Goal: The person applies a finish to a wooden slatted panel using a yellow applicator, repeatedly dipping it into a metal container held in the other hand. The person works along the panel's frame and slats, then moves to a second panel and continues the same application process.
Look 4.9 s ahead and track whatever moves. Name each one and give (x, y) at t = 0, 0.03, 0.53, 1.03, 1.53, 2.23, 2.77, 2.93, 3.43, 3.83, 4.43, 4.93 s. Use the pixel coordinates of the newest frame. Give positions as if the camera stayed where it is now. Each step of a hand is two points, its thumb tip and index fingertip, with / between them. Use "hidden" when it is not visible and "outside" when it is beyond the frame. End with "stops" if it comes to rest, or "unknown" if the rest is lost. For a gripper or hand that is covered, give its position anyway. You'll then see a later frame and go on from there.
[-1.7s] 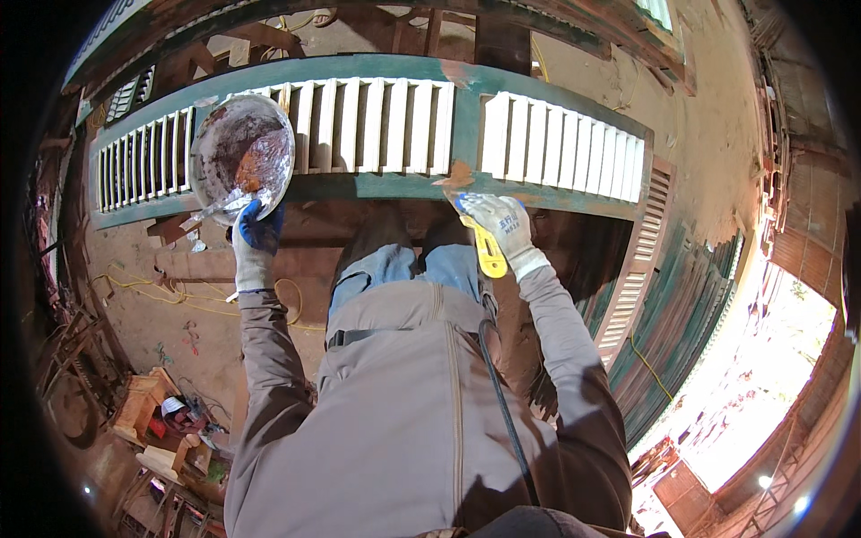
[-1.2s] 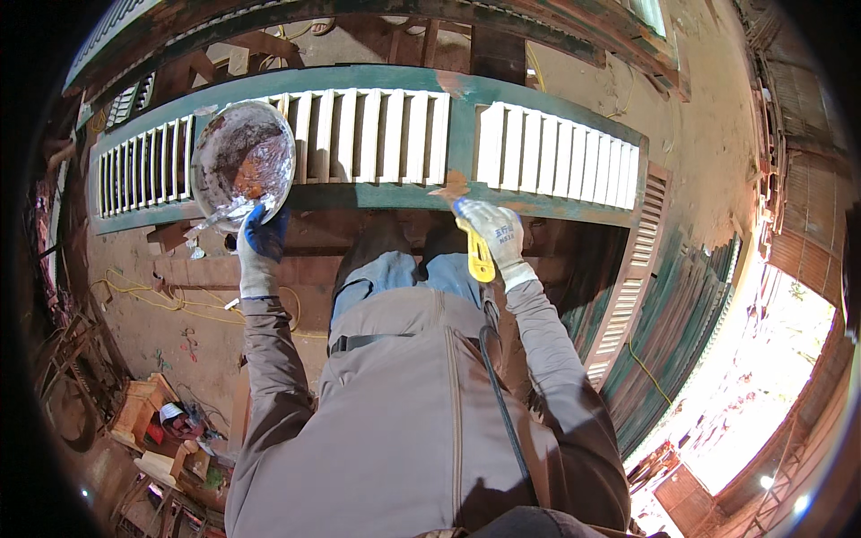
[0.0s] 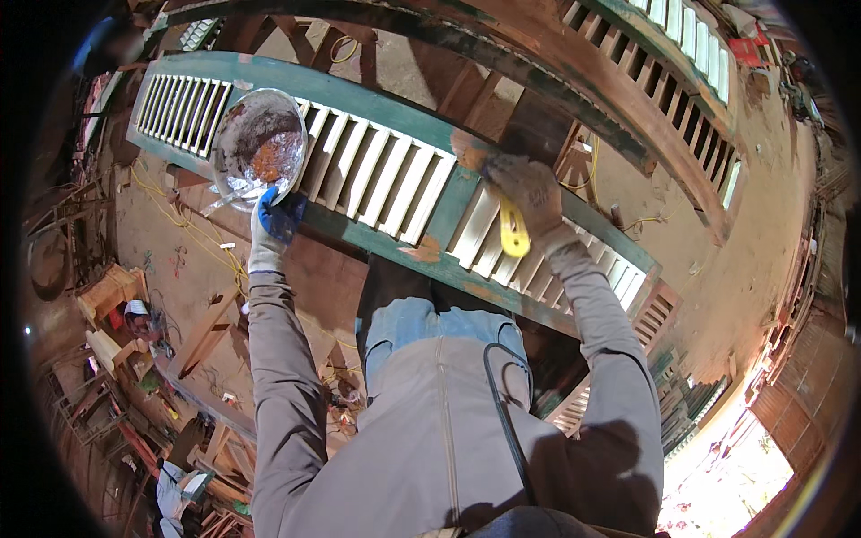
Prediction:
round metal bowl of filler: (260, 148) (259, 150) (257, 143) (258, 145) (255, 152) (254, 144) (237, 151) (267, 166) (326, 242) (296, 234) (276, 223) (240, 200)
yellow-handled putty knife: (506, 206) (502, 200) (481, 214) (496, 162) (497, 138) (497, 116) (518, 200) (544, 251) (462, 242) (288, 288) (244, 258) (346, 146)
left hand: (269, 188)/(281, 182) (269, 188)/(280, 182) (269, 182)/(279, 176) (269, 187)/(280, 181) (269, 188)/(280, 181) (258, 185)/(280, 180) (242, 191)/(262, 184) (264, 219)/(270, 209) (296, 283)/(303, 271) (260, 274)/(271, 257) (246, 263)/(260, 246) (212, 242)/(224, 222)
right hand: (490, 193)/(482, 180) (490, 184)/(484, 170) (483, 194)/(471, 178) (489, 175)/(486, 161) (489, 154)/(490, 144) (466, 139)/(471, 138) (489, 191)/(492, 176) (522, 237)/(519, 221) (423, 242)/(421, 216) (290, 283)/(274, 259) (250, 258)/(243, 238) (317, 151)/(329, 142)

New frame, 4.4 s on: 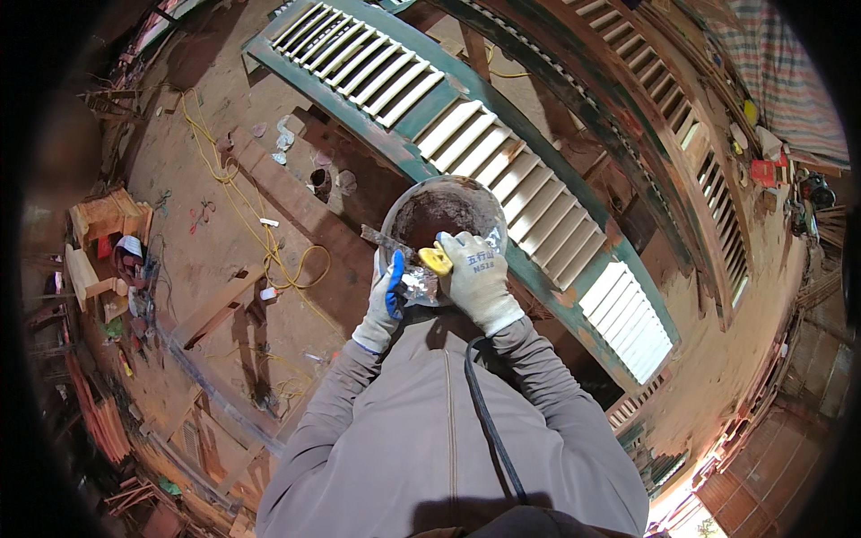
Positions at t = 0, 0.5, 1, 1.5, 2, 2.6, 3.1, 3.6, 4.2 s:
round metal bowl of filler: (443, 235) (409, 195) (394, 163) (408, 173) (412, 171) (414, 160) (413, 158) (413, 136) (350, 249)
yellow-handled putty knife: (435, 260) (578, 210) (559, 208) (510, 141) (526, 110) (472, 59) (490, 69) (558, 115) (606, 201)
left hand: (391, 261)/(406, 249) (359, 223)/(376, 208) (348, 192)/(353, 179) (368, 206)/(360, 187) (366, 189)/(362, 179) (362, 167)/(370, 165) (364, 165)/(371, 163) (376, 126)/(374, 130) (324, 296)/(329, 287)
right hand: (444, 262)/(442, 240) (554, 201)/(553, 196) (536, 203)/(534, 197) (487, 137)/(487, 131) (525, 109)/(526, 100) (460, 75)/(464, 55) (473, 85)/(483, 66) (550, 128)/(547, 112) (591, 203)/(593, 183)

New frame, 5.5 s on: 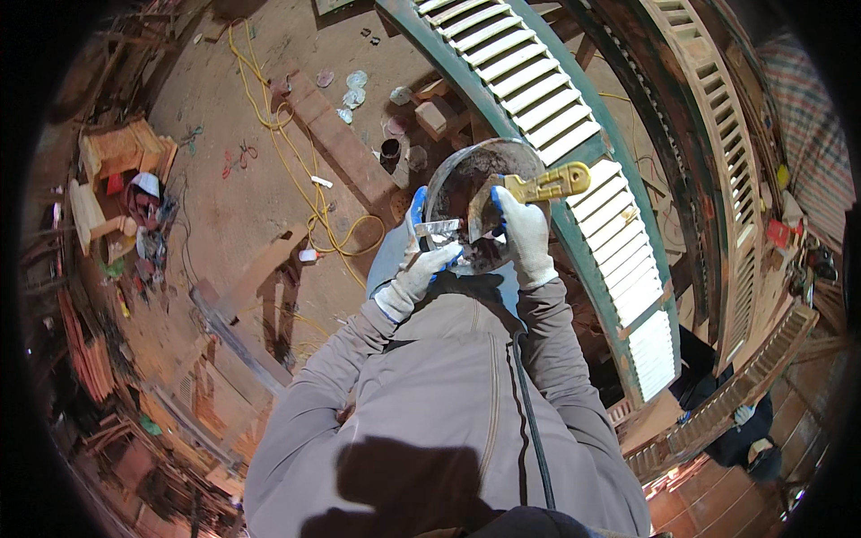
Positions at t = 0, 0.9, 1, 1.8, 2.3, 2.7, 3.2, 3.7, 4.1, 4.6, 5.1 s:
round metal bowl of filler: (484, 202) (380, 171) (368, 168) (387, 158) (382, 152) (380, 146) (381, 135) (409, 119) (416, 119) (405, 112) (355, 102)
yellow-handled putty knife: (525, 191) (532, 218) (510, 206) (528, 204) (520, 214) (528, 211) (572, 218) (588, 186) (611, 174) (611, 181) (561, 52)
left hand: (450, 248)/(457, 239) (335, 200)/(348, 198) (326, 202)/(338, 197) (340, 189)/(349, 187) (337, 185)/(346, 181) (334, 178)/(344, 175) (338, 172)/(346, 166) (375, 154)/(385, 149) (383, 157)/(395, 148) (377, 154)/(385, 142) (337, 139)/(343, 130)
right hand: (497, 210)/(493, 193) (537, 214)/(549, 197) (527, 203)/(537, 190) (539, 200)/(545, 187) (534, 214)/(542, 197) (539, 206)/(545, 193) (569, 208)/(580, 191) (594, 176)/(589, 160) (611, 165)/(609, 147) (611, 172)/(607, 154) (551, 35)/(548, 19)

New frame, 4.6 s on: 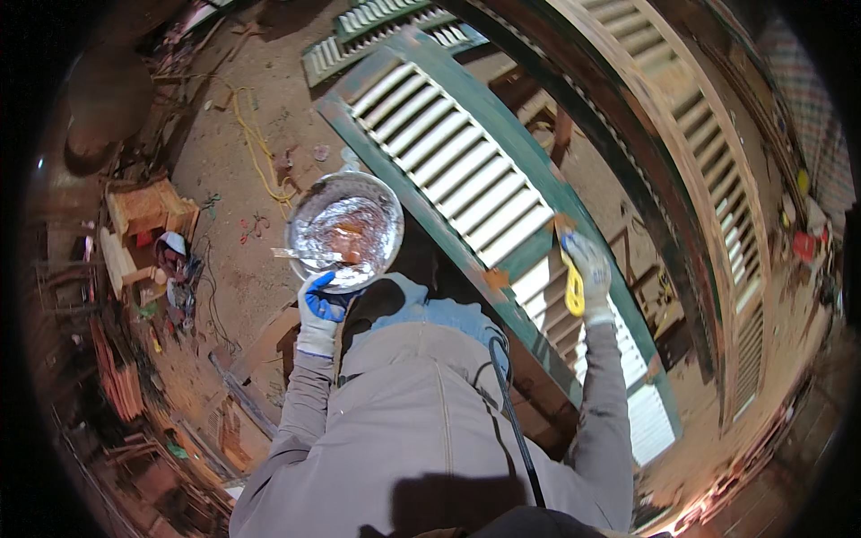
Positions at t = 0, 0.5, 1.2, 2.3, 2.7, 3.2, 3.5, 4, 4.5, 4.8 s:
round metal bowl of filler: (346, 231) (314, 214) (288, 202) (287, 191) (284, 193) (283, 201) (288, 206) (284, 195) (277, 192) (275, 188)
yellow-handled putty knife: (570, 269) (487, 139) (418, 82) (336, 161) (340, 151) (369, 101) (381, 137) (366, 137) (338, 187) (342, 161)
left hand: (323, 277)/(331, 263) (301, 253)/(306, 243) (277, 239)/(281, 229) (278, 229)/(278, 224) (274, 233)/(274, 229) (274, 243)/(274, 238) (279, 245)/(281, 238) (275, 237)/(275, 230) (270, 229)/(272, 223) (266, 228)/(268, 223)
right hand: (572, 258)/(567, 239) (477, 118)/(471, 98) (416, 74)/(404, 61) (337, 154)/(327, 140) (341, 136)/(335, 122) (359, 92)/(345, 80) (381, 129)/(366, 119) (366, 127)/(352, 117) (337, 178)/(327, 162) (346, 155)/(345, 130)

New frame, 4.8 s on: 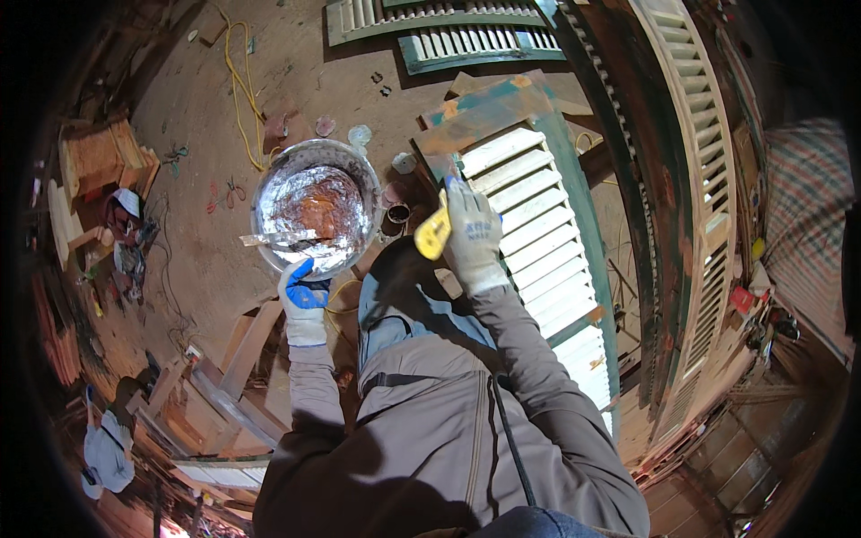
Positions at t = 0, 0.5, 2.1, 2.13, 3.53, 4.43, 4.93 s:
round metal bowl of filler: (316, 208) (344, 214) (598, 421) (599, 420) (597, 421) (597, 430) (595, 438)
yellow-handled putty knife: (437, 222) (502, 304) (529, 450) (530, 450) (544, 435) (530, 462) (559, 460)
left hand: (302, 262)/(304, 254) (283, 254)/(291, 249) (594, 399)/(587, 384) (595, 399)/(588, 383) (589, 403)/(592, 384) (597, 409)/(585, 395) (547, 469)/(534, 464)
right hand: (442, 214)/(450, 184) (500, 299)/(520, 274) (541, 451)/(540, 445) (542, 451)/(540, 447) (546, 437)/(548, 437) (531, 459)/(538, 462) (533, 452)/(546, 459)

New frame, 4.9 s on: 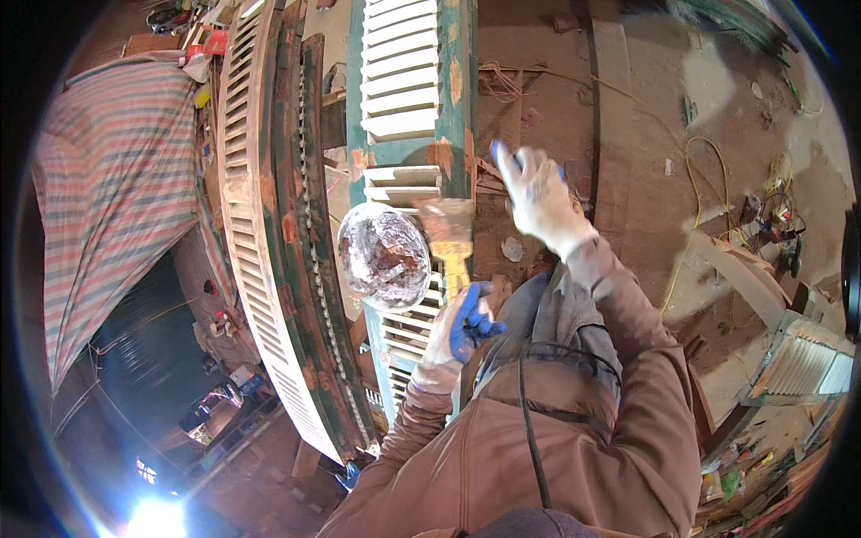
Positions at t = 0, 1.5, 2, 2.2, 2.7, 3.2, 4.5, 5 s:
yellow-handled putty knife: (451, 249) (433, 277) (429, 283) (427, 283) (446, 276) (499, 259) outside outside
left hand: (467, 288)/(488, 288) (445, 319)/(466, 322) (441, 323)/(465, 326) (440, 325)/(464, 326) (459, 315)/(482, 316) (517, 310)/(531, 304) outside outside
right hand: (514, 192)/(502, 144) (492, 209)/(482, 178) (486, 208)/(482, 176) (486, 209)/(469, 173) (498, 212)/(483, 177) (484, 238)/(463, 216) outside outside

